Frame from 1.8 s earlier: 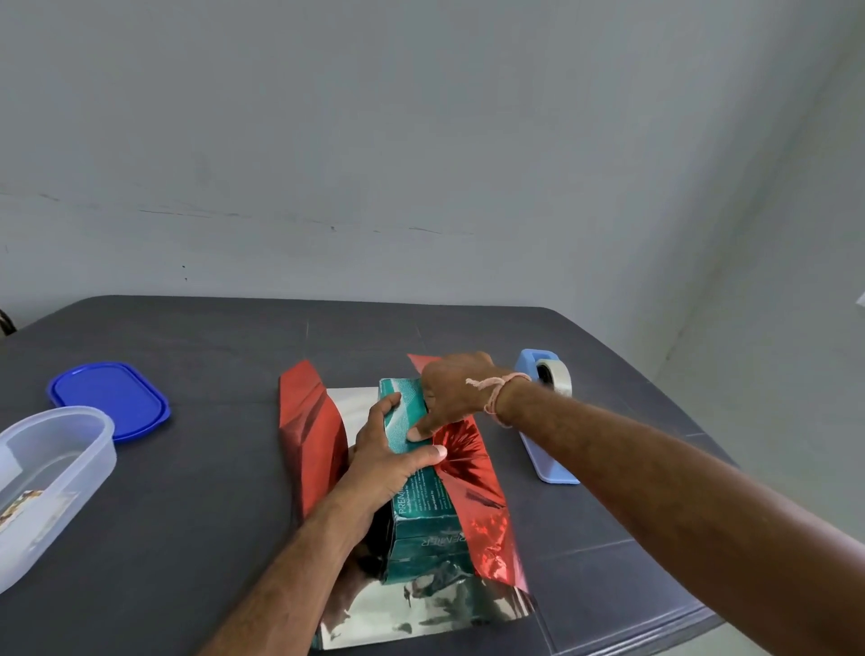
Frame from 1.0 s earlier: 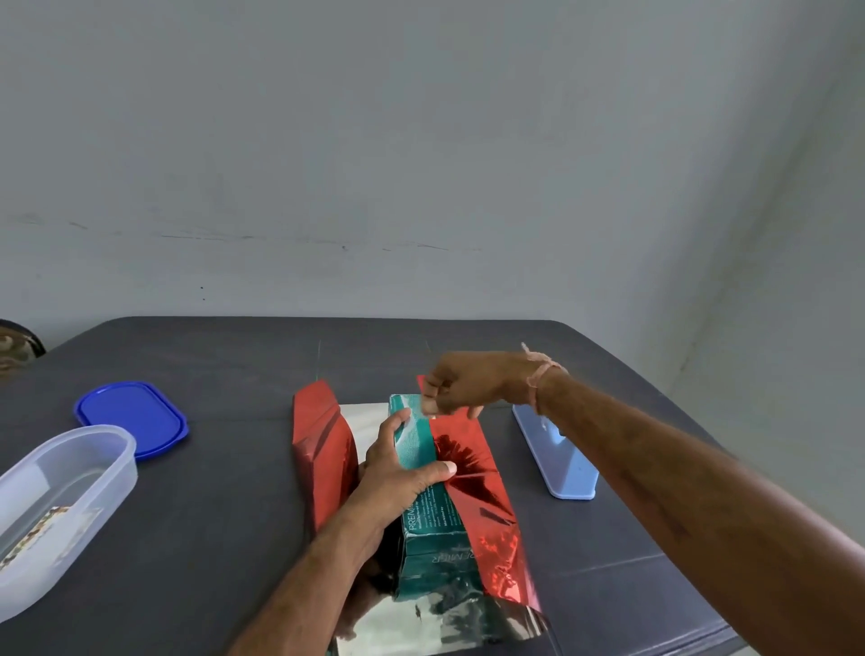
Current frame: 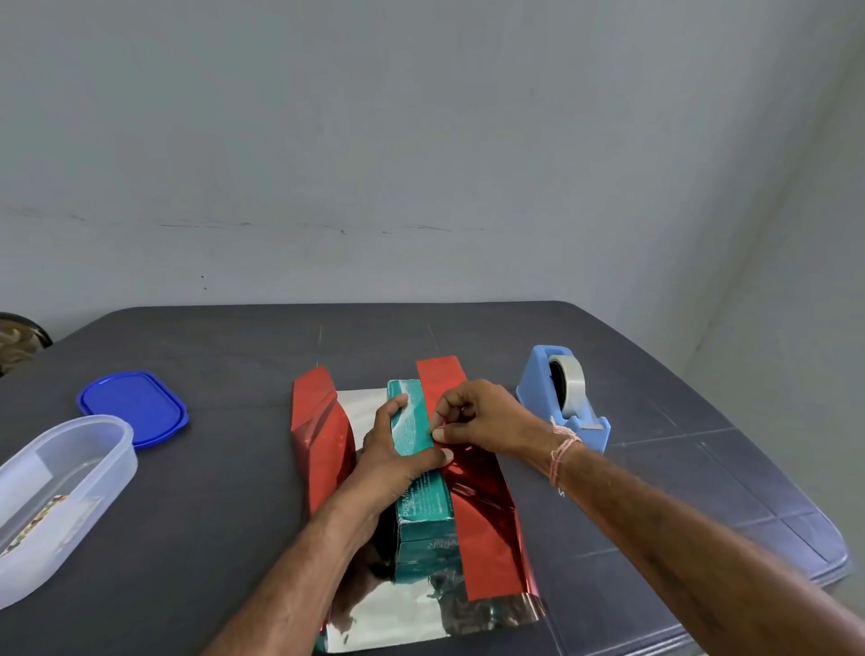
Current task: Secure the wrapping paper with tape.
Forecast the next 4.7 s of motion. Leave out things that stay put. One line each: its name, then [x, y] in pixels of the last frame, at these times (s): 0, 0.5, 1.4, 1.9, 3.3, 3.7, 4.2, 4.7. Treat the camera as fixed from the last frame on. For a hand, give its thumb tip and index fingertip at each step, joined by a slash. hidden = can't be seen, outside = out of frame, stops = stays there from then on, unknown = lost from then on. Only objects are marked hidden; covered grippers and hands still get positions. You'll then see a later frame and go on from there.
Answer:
piece of clear tape: [434, 434] [431, 434] [428, 424] [418, 408] hidden hidden hidden hidden
right hand: [433, 435]/[436, 431] [431, 436]/[429, 428] [429, 420]/[433, 407] [412, 404]/[436, 393] [588, 414]/[592, 426] [586, 430]/[589, 440] [594, 436]/[583, 451] [592, 444]/[585, 452]

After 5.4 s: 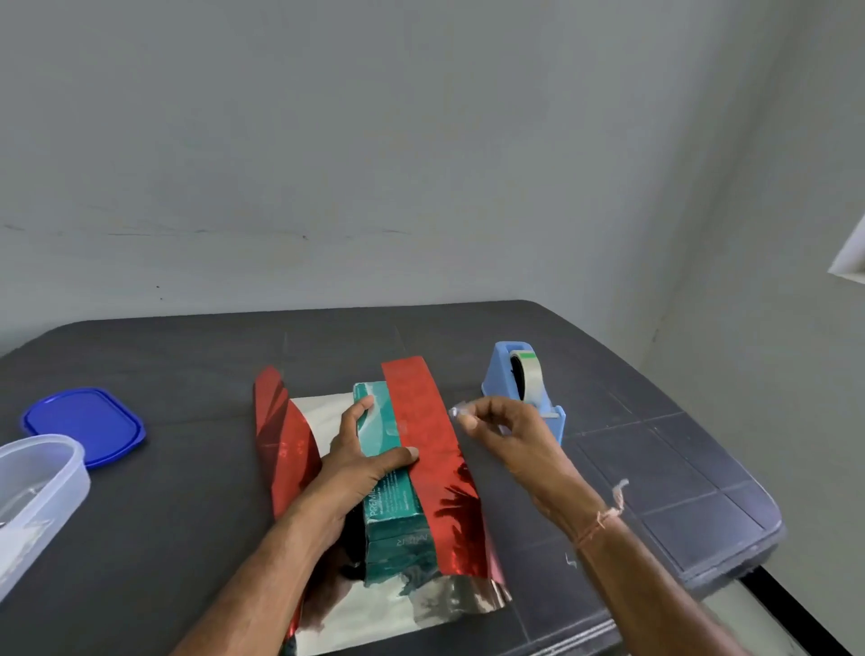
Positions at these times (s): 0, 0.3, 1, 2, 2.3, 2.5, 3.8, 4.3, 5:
piece of clear tape: [458, 411] [400, 388] [389, 392] [383, 387] [376, 393] hidden hidden hidden hidden
piece of clear tape: hidden hidden hidden hidden hidden hidden hidden [549, 419] [553, 447]
right hand: [463, 418]/[461, 424] [398, 390]/[403, 393] [388, 391]/[390, 390] [377, 382]/[391, 367] [365, 389]/[395, 363] [392, 377]/[405, 355] [542, 404]/[544, 415] [548, 420]/[541, 435] [552, 446]/[544, 455]

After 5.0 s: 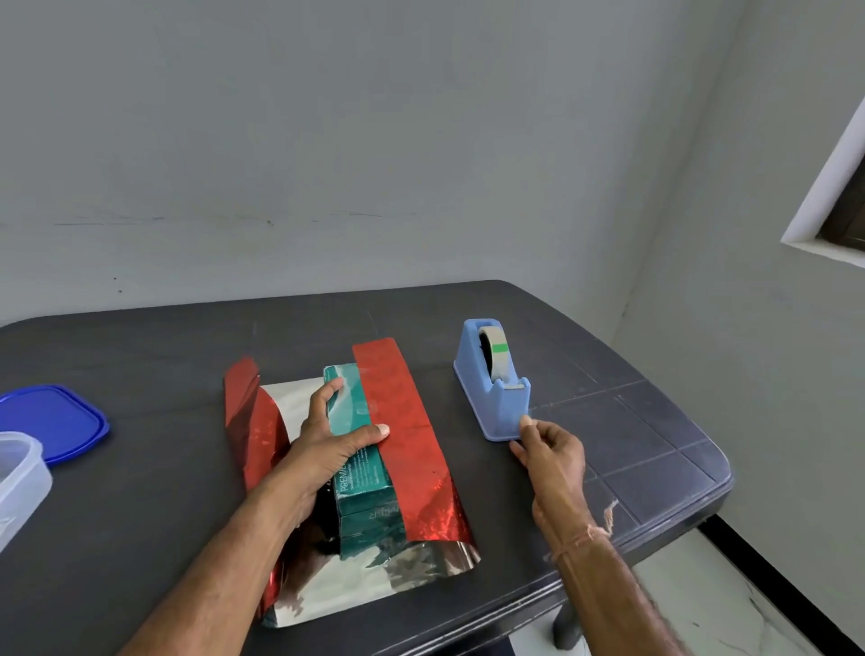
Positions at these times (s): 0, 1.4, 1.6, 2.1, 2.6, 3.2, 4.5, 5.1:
piece of clear tape: [524, 421] [403, 435] [386, 451] [382, 464] [382, 467] [379, 452] [383, 458] [381, 471]
left hand: [390, 424]/[347, 374] [397, 486]/[374, 400] [396, 488]/[373, 399] [395, 488]/[373, 397] [395, 487]/[368, 396] [394, 490]/[366, 395] [384, 448]/[359, 391] [381, 450]/[361, 395]
right hand: [524, 419]/[516, 429] [405, 441]/[403, 440] [394, 455]/[394, 457] [380, 468]/[381, 456] [376, 467]/[377, 451] [381, 443]/[385, 422] [400, 468]/[392, 450] [408, 493]/[385, 462]

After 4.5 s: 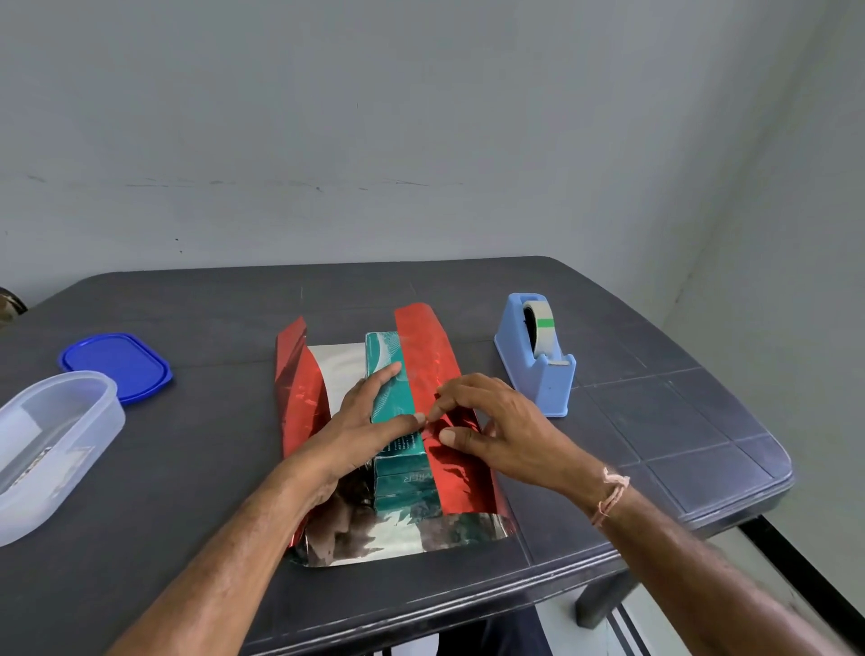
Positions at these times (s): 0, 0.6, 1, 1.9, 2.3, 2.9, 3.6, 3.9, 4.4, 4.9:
teal cardboard box: [396, 425] [395, 425] [396, 424] [404, 428] [399, 424] [395, 418] [399, 415] [407, 422] [410, 450] [410, 455]
red and silver foil wrapping paper: [388, 441] [390, 442] [391, 442] [393, 443] [390, 438] [362, 440] [346, 428] [405, 415] [429, 421] [437, 416]
left hand: [424, 413]/[401, 356] [421, 414]/[402, 360] [410, 408]/[401, 358] [404, 397]/[381, 354] [394, 401]/[375, 368] [268, 411]/[194, 391] [277, 319]/[277, 338] [403, 307]/[400, 325] [417, 245]/[441, 303] [440, 410]/[426, 372]
right hand: [439, 432]/[432, 415] [447, 456]/[425, 426] [449, 453]/[427, 433] [458, 381]/[449, 378] [403, 384]/[423, 343] [382, 411]/[398, 361] [385, 406]/[402, 365] [448, 331]/[446, 359] [442, 319]/[444, 345] [456, 342]/[462, 341]

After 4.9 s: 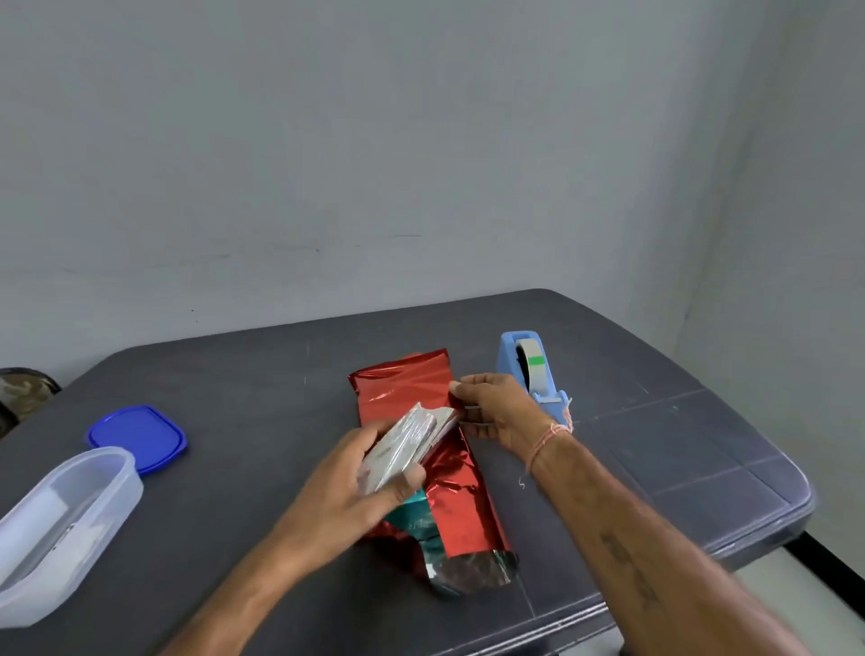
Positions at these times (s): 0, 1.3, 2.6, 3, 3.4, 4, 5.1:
red and silver foil wrapping paper: [430, 467] [422, 473] [433, 480] [435, 470] [434, 463] [435, 461] [405, 485]
left hand: [422, 464]/[413, 424] [356, 585]/[374, 538] [400, 436]/[383, 416] [360, 389]/[363, 382] [348, 370]/[355, 382] [353, 362]/[360, 374] [392, 417]/[353, 385]
right hand: [448, 389]/[454, 387] [454, 425]/[469, 405] [436, 402]/[451, 414] [436, 389]/[445, 413] [442, 387]/[453, 406] [445, 386]/[454, 407] [427, 417]/[435, 430]

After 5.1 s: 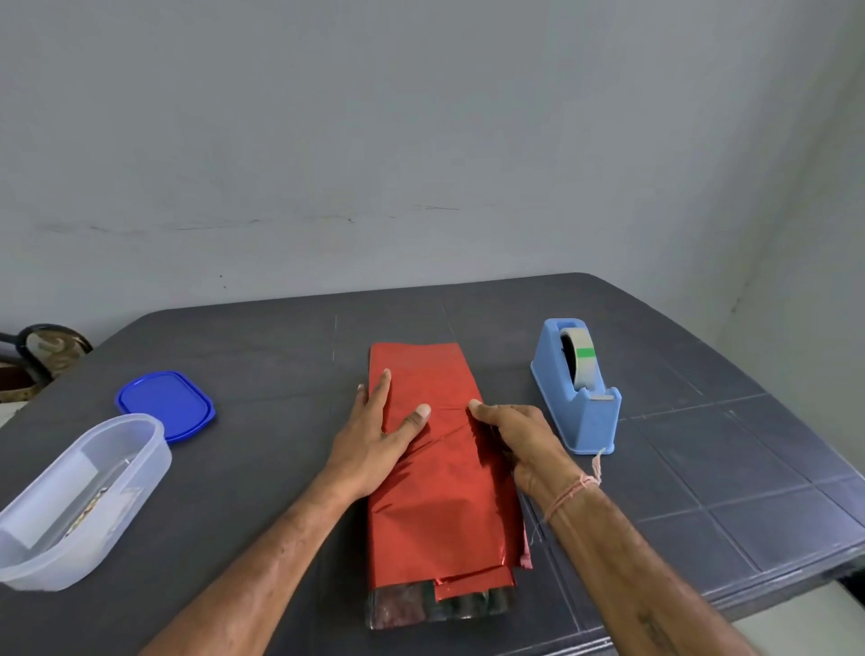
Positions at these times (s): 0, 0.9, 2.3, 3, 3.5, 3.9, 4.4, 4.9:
teal cardboard box: hidden hidden [432, 555] [430, 534] [437, 519] [435, 516] stops
red and silver foil wrapping paper: [439, 476] [435, 474] [410, 454] [418, 446] [429, 436] stops
left hand: [430, 405]/[387, 366] [427, 408]/[383, 367] [383, 410]/[358, 349] [395, 399]/[390, 353] [415, 403]/[408, 343] stops
right hand: [465, 406]/[473, 421] [463, 407]/[466, 417] [364, 378]/[392, 392] [389, 367]/[421, 350] [402, 359]/[437, 345] [508, 363]/[528, 354] [590, 381]/[602, 394] [594, 379]/[601, 387]

